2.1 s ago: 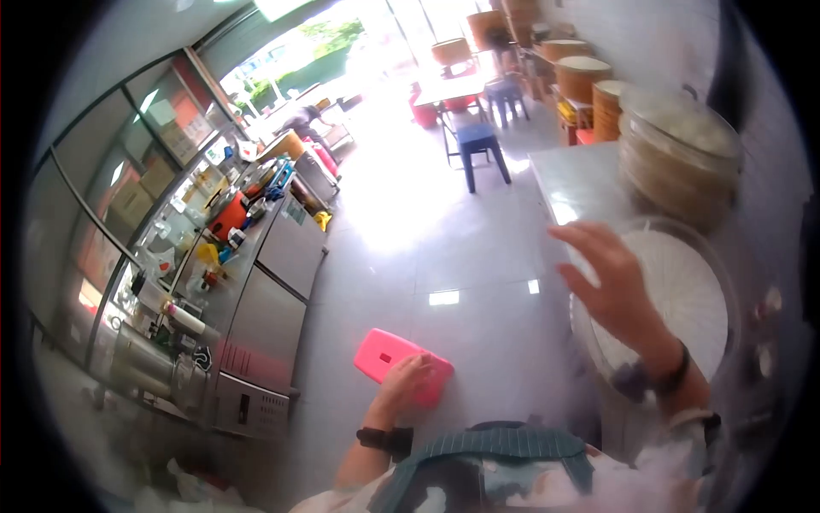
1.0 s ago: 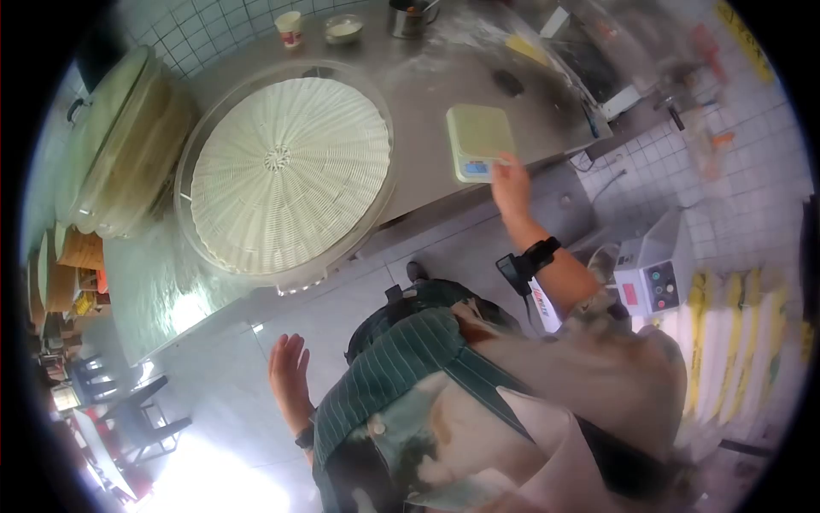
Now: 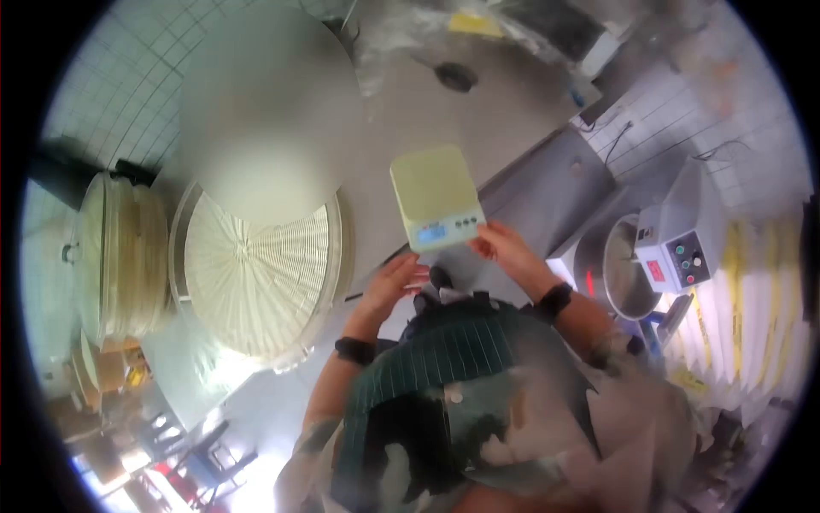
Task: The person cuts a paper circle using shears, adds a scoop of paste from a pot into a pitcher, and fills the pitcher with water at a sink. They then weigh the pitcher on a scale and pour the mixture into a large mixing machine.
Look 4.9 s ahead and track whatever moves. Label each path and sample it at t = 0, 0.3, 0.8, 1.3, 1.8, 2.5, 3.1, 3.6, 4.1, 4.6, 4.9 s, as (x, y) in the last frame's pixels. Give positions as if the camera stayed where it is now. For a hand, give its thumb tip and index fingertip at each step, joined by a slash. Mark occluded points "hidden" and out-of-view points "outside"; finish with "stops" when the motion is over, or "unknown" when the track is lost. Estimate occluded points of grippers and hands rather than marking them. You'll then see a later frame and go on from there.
small cream digital kitchen scale: (437, 196) (449, 207) (396, 165) (404, 159) (404, 159) hidden hidden hidden hidden hidden hidden
wire mixer bowl guard: hidden hidden hidden hidden (744, 198) (744, 198) (739, 200) (677, 280) (753, 277) hidden hidden
left hand: (410, 257)/(419, 257) (422, 247)/(433, 250) (381, 204)/(391, 204) (534, 170)/(530, 180) (671, 184)/(664, 187) (712, 157)/(705, 147) (707, 188)/(699, 190) (633, 224)/(638, 225) (690, 191)/(686, 188) (700, 145)/(699, 142) (730, 176)/(731, 166)
right hand: (482, 221)/(472, 228) (494, 230)/(482, 234) (562, 242)/(551, 241) (615, 309)/(609, 307) (692, 301)/(687, 297) (611, 383)/(606, 381) (677, 328)/(668, 323) (664, 318)/(655, 308) (729, 300)/(724, 292) (633, 372)/(623, 369) (625, 413)/(615, 410)

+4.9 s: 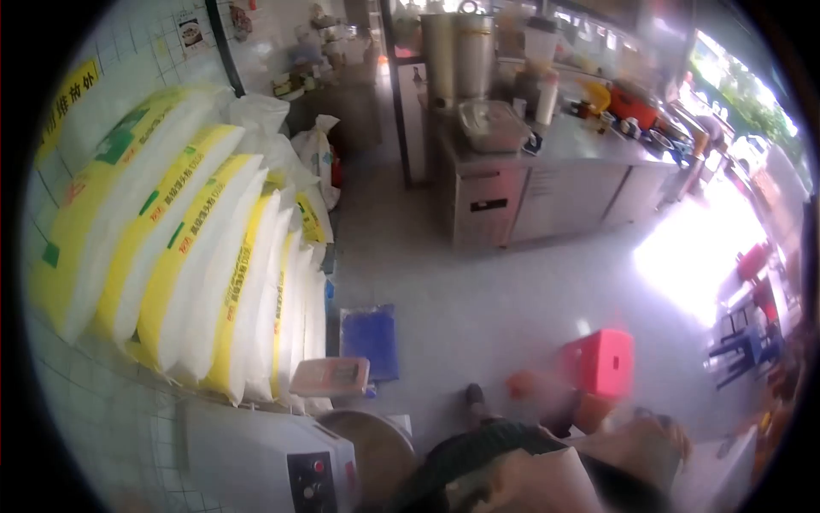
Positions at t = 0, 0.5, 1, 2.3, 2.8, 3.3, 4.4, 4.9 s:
glass pot lid with pink plastic on its knob: hidden hidden hidden (307, 46) (303, 59) (300, 68) (368, 62) (360, 75)
left hand: (183, 508)/(172, 509) (302, 246)/(317, 238) (344, 119)/(349, 121) (318, 117)/(318, 120) (317, 106)/(316, 110) (322, 108)/(320, 111) (330, 103)/(329, 106) (348, 61)/(346, 63)
right hand: (507, 382)/(509, 388) (406, 176)/(399, 156) (414, 185)/(416, 188) (335, 48)/(333, 51) (304, 52)/(305, 53) (296, 61)/(298, 62) (368, 56)/(370, 55) (358, 67)/(358, 67)

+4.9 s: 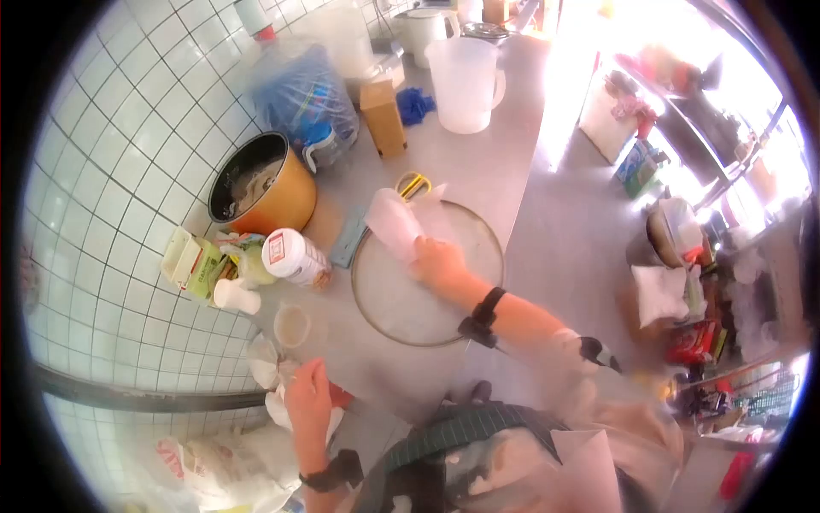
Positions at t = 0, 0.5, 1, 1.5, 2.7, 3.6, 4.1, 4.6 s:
translucent plastic pitcher: (463, 85) (463, 85) (459, 79) (426, 54) (183, 350) (184, 319) (180, 316) (169, 313)
long metal ladle: (256, 183) (256, 183) hidden hidden (259, 192) (240, 196) (232, 200) (222, 196)
left hand: (318, 366)/(316, 359) (364, 289)/(361, 286) (499, 166)/(495, 167) (496, 183)/(482, 177) (176, 401)/(178, 393) (144, 368)/(155, 363) (142, 363)/(153, 358) (137, 366)/(146, 357)
right hand: (416, 259)/(424, 249) (470, 153)/(472, 149) (486, 79)/(484, 87) (480, 90)/(483, 85) (268, 180)/(273, 174) (239, 199)/(248, 190) (227, 202)/(236, 206) (229, 184)/(236, 191)

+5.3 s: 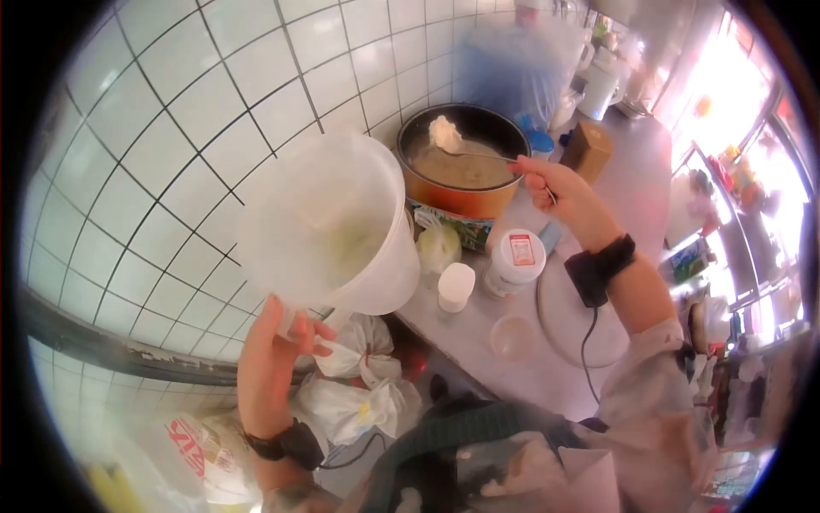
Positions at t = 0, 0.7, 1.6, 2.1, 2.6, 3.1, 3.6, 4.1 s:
translucent plastic pitcher: (331, 228) (398, 239) hidden hidden hidden hidden hidden hidden
long metal ladle: (480, 154) (529, 143) outside hidden hidden hidden outside outside
left hand: (270, 294)/(303, 313) (356, 236)/(358, 278) outside outside unknown
right hand: (523, 153)/(516, 165) (570, 142)/(563, 153) outside outside unknown

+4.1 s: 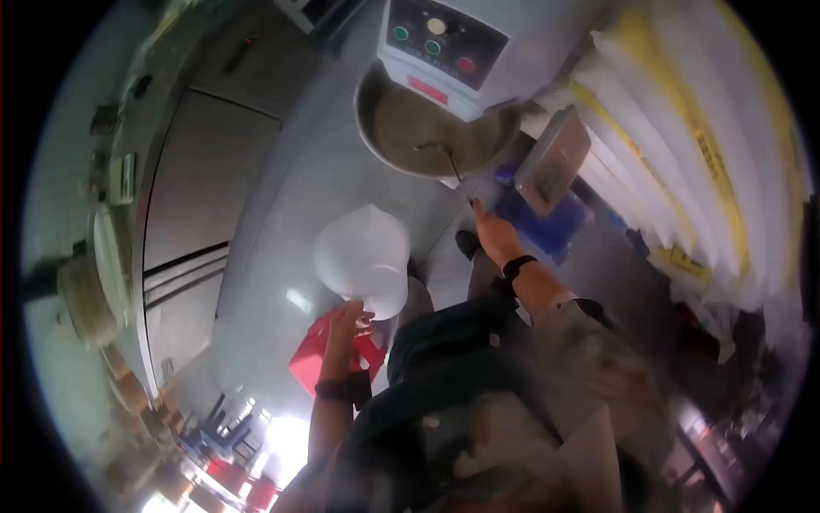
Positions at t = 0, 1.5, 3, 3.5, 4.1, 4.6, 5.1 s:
translucent plastic pitcher: (364, 260) (567, 210) stops
long metal ladle: (454, 167) (484, 166) (478, 188) (458, 162) (451, 162) (449, 167) (446, 177)
left hand: (358, 299)/(364, 306) (544, 232)/(544, 232) (486, 207)/(486, 213) (460, 180)/(463, 190) (455, 176)/(456, 189) (454, 182)/(455, 194) (453, 198)/(453, 208)
right hand: (484, 220)/(479, 194) (505, 220)/(505, 195) (498, 239)/(498, 225) (589, 168)/(596, 148) (590, 166)/(593, 143) (573, 262)/(582, 243) (530, 263)/(534, 245)

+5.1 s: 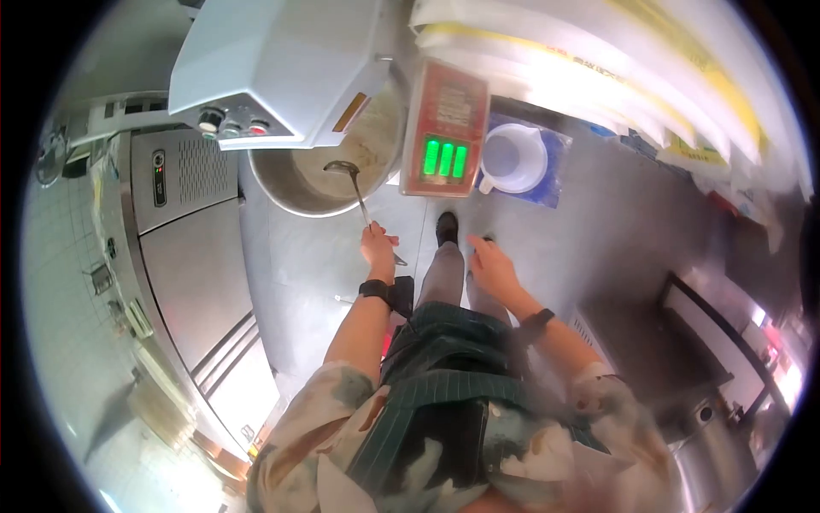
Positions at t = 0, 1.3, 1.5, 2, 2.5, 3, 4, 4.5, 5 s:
translucent plastic pitcher: (514, 158) (514, 158) (514, 158) (531, 155) (540, 158) (742, 272) (799, 231) hidden hidden
long metal ladle: (360, 201) (353, 216) (377, 249) (568, 248) (661, 263) (763, 327) hidden hidden hidden
left hand: (375, 218)/(382, 226) (373, 269)/(378, 270) (393, 271)/(396, 272) (490, 204)/(479, 191) (523, 188)/(516, 188) (723, 269)/(716, 264) (795, 233)/(791, 227) (804, 226)/(800, 219) unknown
right hand: (473, 254)/(472, 233) (395, 245)/(382, 253) (446, 287)/(428, 294) (598, 333)/(580, 329) (659, 342)/(653, 332) (745, 378)/(746, 370) unknown

